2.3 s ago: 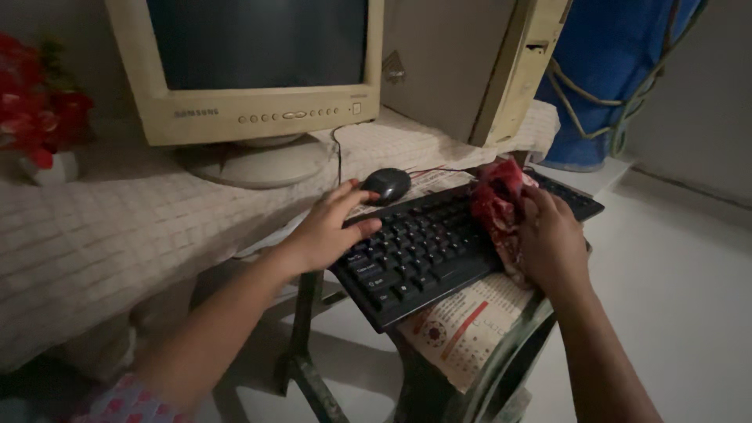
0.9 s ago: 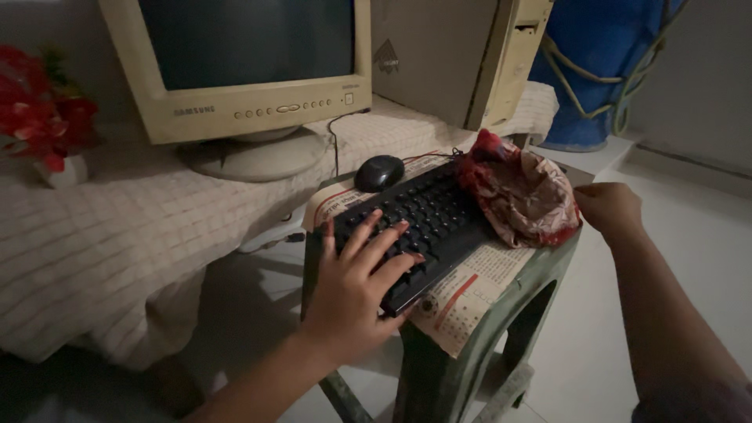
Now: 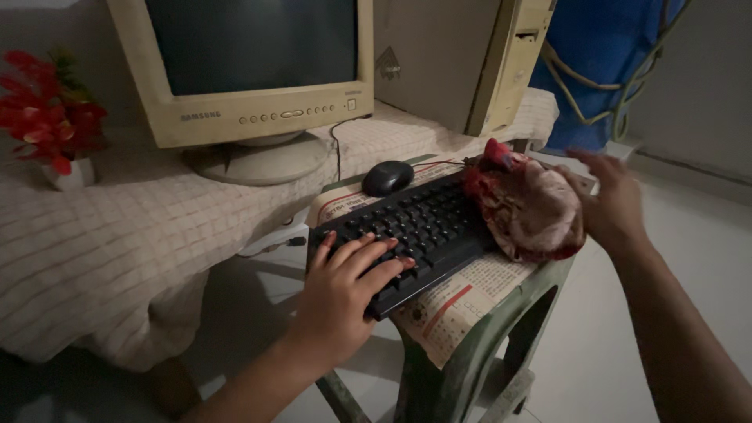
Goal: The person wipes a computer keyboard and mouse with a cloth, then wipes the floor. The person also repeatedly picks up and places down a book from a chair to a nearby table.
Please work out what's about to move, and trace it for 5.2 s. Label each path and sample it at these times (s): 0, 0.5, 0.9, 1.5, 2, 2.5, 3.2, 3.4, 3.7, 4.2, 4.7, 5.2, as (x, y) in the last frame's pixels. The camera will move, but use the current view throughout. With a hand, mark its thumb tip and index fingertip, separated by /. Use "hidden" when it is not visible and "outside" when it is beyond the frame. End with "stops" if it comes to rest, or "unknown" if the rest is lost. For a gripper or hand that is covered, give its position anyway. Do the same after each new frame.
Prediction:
red and beige patterned cloth: (526, 203) (489, 189) (404, 210) (527, 157) (528, 139) (497, 144) (546, 117) (526, 135) (482, 137) (483, 147) (582, 159) (497, 143)
left hand: (384, 296)/(404, 261) (426, 322)/(422, 260) (419, 304)/(390, 245) (416, 297)/(397, 247) (428, 233)/(402, 206) (437, 225)/(432, 193) (436, 225)/(428, 192) stops
right hand: (558, 175)/(572, 154) (488, 204)/(483, 165) (425, 235)/(405, 214) (531, 167)/(523, 156) (526, 165)/(515, 149) (500, 157)/(485, 149) (531, 139)/(521, 121) (528, 150)/(505, 126) (473, 164)/(460, 148) (492, 163)/(477, 136) (563, 148)/(559, 137) (509, 154)/(497, 141)

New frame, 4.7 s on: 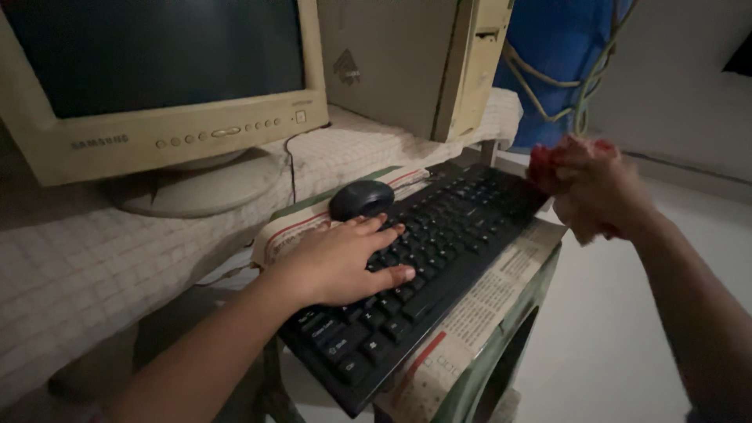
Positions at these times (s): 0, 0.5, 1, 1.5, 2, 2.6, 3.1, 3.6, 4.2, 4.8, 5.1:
red and beige patterned cloth: (566, 174) (472, 155) (525, 170) (398, 325) (356, 260) outside outside outside outside outside outside
left hand: (407, 277)/(397, 227) (405, 277)/(392, 231) (406, 275)/(395, 228) (384, 275)/(405, 244) (249, 185)/(313, 180) (195, 193)/(309, 179) outside/(438, 422) unknown
right hand: (549, 169)/(542, 154) (486, 171)/(471, 155) (508, 208)/(500, 187) outside/(361, 383) (375, 253)/(368, 130) outside outside outside outside outside outside

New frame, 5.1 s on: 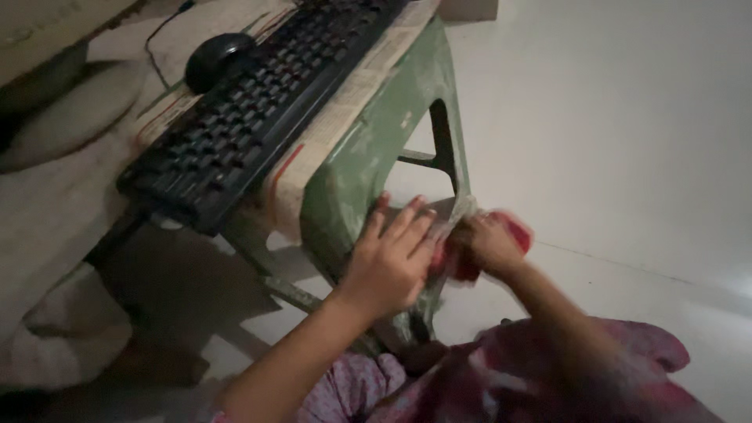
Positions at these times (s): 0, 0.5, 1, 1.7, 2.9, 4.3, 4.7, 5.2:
red and beige patterned cloth: (479, 247) (542, 199) (478, 243) outside outside outside outside outside
left hand: (421, 267)/(428, 236) (442, 269)/(440, 254) (438, 208)/(429, 185) (621, 204)/(615, 195) outside outside (694, 327)/(717, 267) outside
right hand: (464, 240)/(452, 235) (542, 179)/(533, 165) (469, 224)/(464, 213) outside outside outside outside unknown

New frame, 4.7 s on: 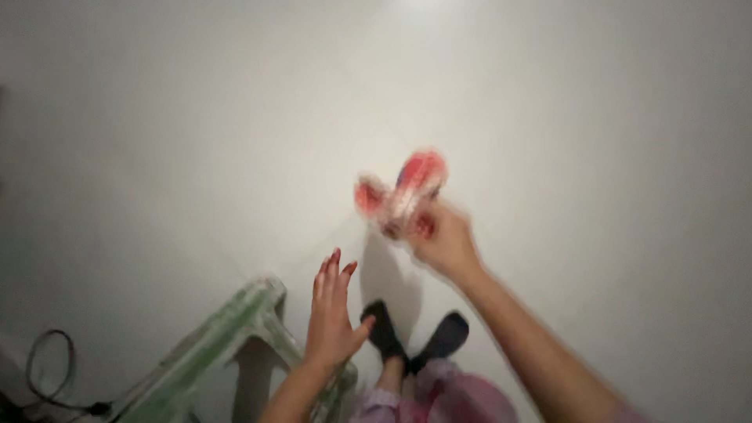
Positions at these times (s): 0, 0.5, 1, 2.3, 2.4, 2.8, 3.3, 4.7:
red and beige patterned cloth: (399, 197) (250, 44) outside outside outside outside outside outside
left hand: (373, 315)/(352, 262) outside unknown

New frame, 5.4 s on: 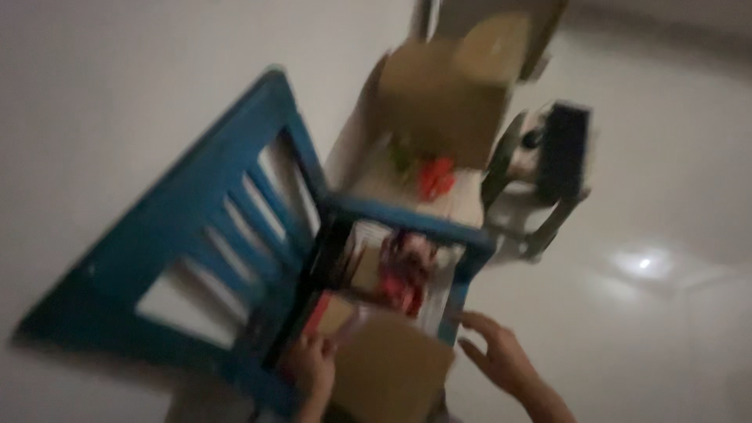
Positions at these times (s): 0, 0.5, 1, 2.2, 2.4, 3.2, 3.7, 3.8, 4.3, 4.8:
brown book with pale blue spine: (388, 364) (461, 311) (659, 246) (550, 92) (537, 90) outside outside outside outside (595, 16)
left hand: (329, 344)/(324, 339) (403, 276)/(396, 272) (646, 208)/(647, 167) (482, 169)/(453, 133) (494, 152)/(464, 117) (728, 0)/outside outside outside outside (581, 3)/outside
right hand: (463, 342)/(454, 317) (494, 333)/(481, 287) (686, 275)/(677, 255) (593, 99)/(595, 74) (585, 95)/(584, 76) outside outside outside outside (626, 10)/(626, 3)

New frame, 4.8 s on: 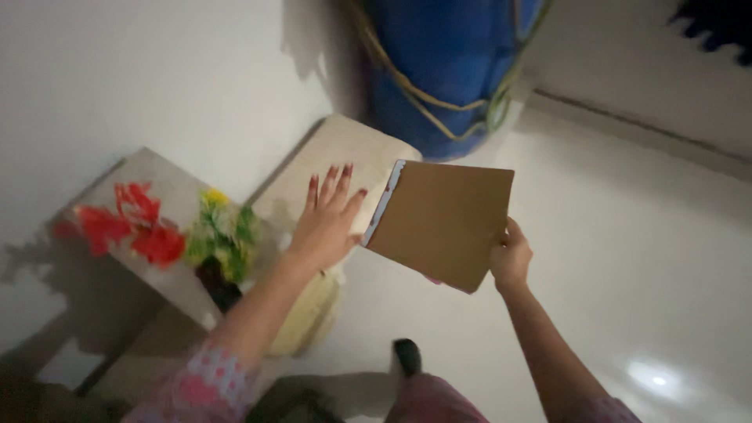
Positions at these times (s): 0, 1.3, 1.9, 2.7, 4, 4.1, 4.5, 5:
brown book with pale blue spine: (441, 223) (366, 190) (366, 190) (366, 190) hidden hidden hidden hidden
left hand: (361, 238)/(363, 188) (384, 365)/(331, 271) outside unknown
right hand: (494, 234)/(502, 214) (686, 283)/(707, 225) outside unknown

